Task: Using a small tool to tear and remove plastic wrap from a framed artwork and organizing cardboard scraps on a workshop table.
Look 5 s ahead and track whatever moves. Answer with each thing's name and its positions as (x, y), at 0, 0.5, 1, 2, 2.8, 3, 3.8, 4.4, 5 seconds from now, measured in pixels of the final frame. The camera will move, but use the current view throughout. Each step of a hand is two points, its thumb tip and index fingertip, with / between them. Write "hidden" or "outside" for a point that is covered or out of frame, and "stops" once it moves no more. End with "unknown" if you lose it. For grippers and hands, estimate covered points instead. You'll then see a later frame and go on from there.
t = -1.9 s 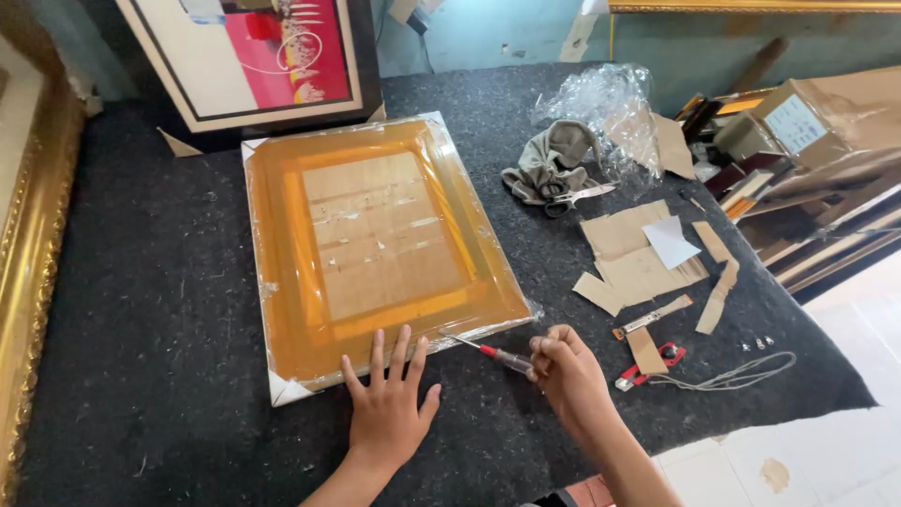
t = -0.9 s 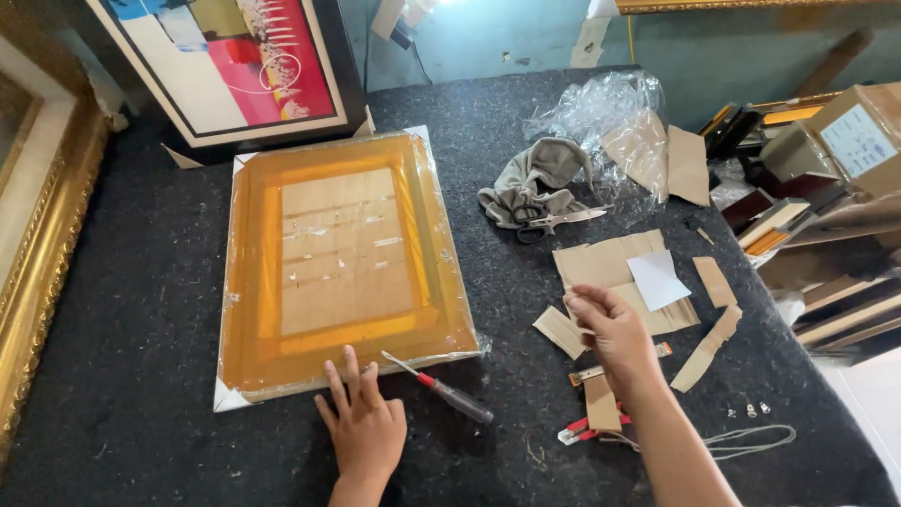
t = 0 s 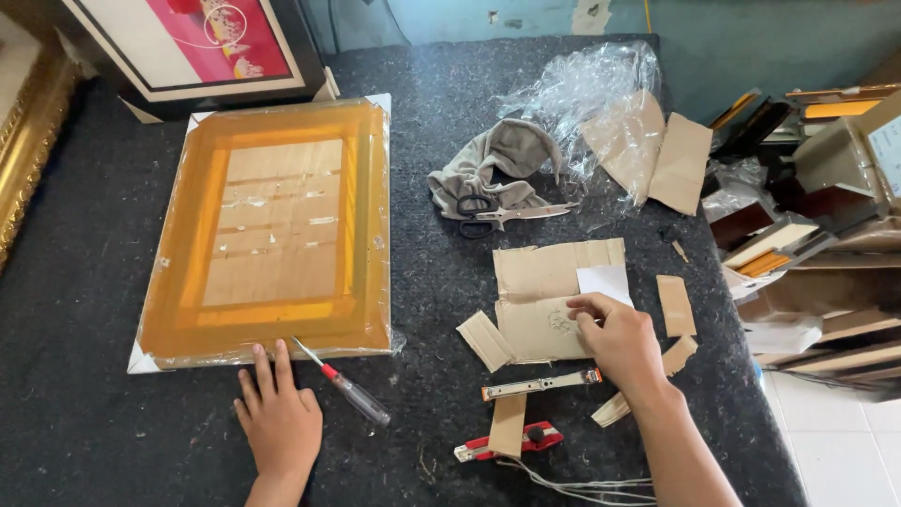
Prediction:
screwdriver with red and clear handle: (342, 383) (342, 383) (336, 382) (305, 392) (297, 385) (306, 376) (324, 377) (338, 366) (293, 404)
left hand: (298, 390)/(280, 345) (303, 391)/(278, 350) (314, 403)/(291, 362) (241, 403)/(226, 357) (236, 404)/(213, 356) stops
right hand: (585, 317)/(566, 307) (516, 312)/(518, 315) (367, 412)/(363, 388) (278, 419)/(293, 392) (265, 398)/(281, 370) (282, 391)/(287, 364) (303, 394)/(318, 389) (305, 377)/(321, 372) (262, 398)/(273, 381)

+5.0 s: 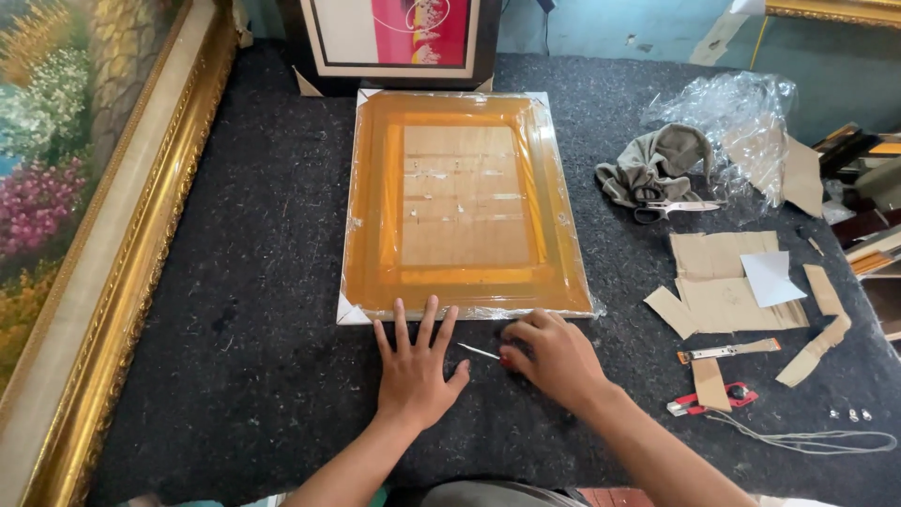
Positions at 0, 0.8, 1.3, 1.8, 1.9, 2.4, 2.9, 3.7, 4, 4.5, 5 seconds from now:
right hand: (503, 349)/(505, 336) (475, 301)/(481, 300) (469, 301)/(483, 301) (497, 295)/(505, 305) (516, 285)/(517, 301) (607, 302)/(611, 316) (763, 296)/(748, 303) (787, 284)/(759, 290) (753, 275)/(728, 281) (547, 373)/(540, 350) (525, 356)/(519, 338)

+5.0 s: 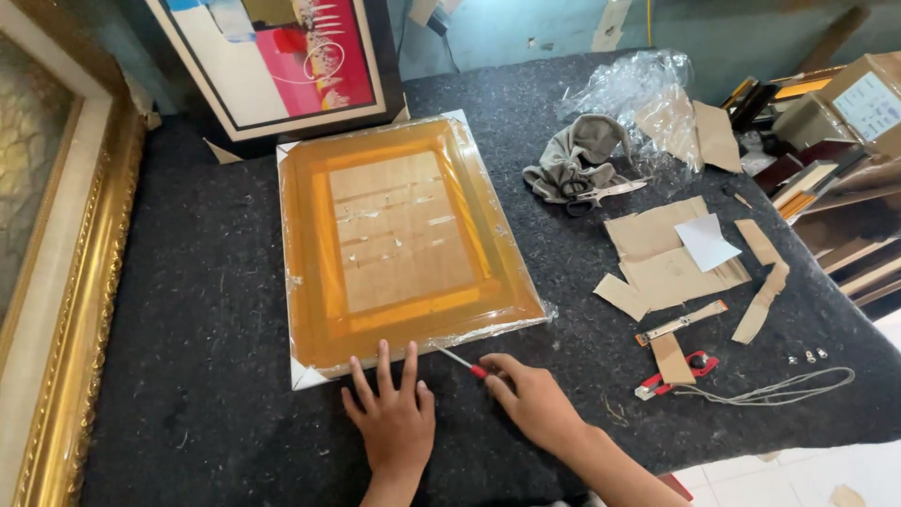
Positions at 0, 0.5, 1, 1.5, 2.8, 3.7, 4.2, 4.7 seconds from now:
screwdriver with red and clear handle: (487, 376) (464, 370) (468, 358) (471, 348) (448, 358) (460, 394) stops
left hand: (421, 389)/(414, 348) (405, 390)/(396, 352) (423, 391)/(389, 346) stops
right hand: (487, 384)/(479, 367) (460, 373)/(452, 365) (463, 365)/(453, 349) (464, 356)/(458, 343) (448, 359)/(452, 387) (412, 344)/(414, 335) (422, 343)/(414, 336) (419, 342)/(425, 340)

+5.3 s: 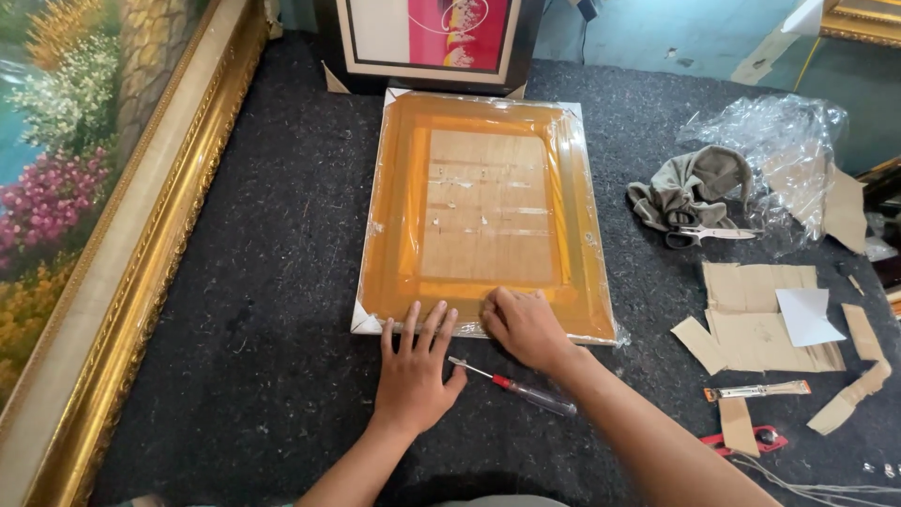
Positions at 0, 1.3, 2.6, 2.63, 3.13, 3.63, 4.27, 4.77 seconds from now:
left hand: (462, 364)/(456, 312) (463, 364)/(456, 312) (464, 364)/(455, 313) (464, 365)/(455, 313) (463, 363)/(456, 313) (464, 370)/(460, 311) (453, 363)/(437, 314) unknown
right hand: (486, 310)/(491, 312) (483, 326)/(484, 317) (478, 318)/(486, 321) (477, 317)/(486, 321) (493, 308)/(496, 311) (591, 329)/(596, 336) (812, 350)/(804, 357) (811, 338)/(796, 332)

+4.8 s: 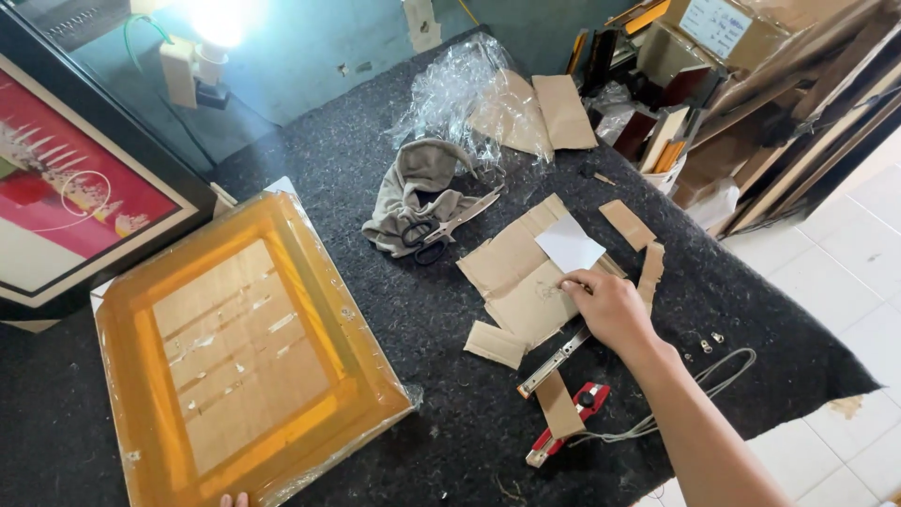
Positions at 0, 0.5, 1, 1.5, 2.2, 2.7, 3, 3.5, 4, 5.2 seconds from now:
right hand: (566, 286)/(559, 282) (517, 297)/(511, 305) outside outside outside outside outside outside outside/(272, 506) outside

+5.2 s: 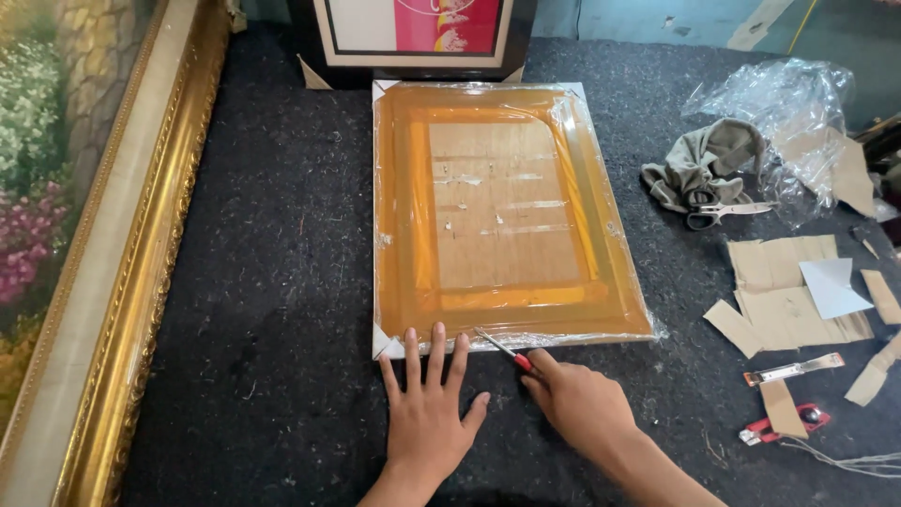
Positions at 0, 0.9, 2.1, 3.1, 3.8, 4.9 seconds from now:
screwdriver with red and clear handle: (529, 369) (528, 387) (533, 398) stops
right hand: (526, 380)/(535, 371) (514, 391)/(535, 409) (497, 343)/(484, 330) (490, 337)/(483, 335) (493, 337)/(497, 340) (486, 333)/(481, 332)

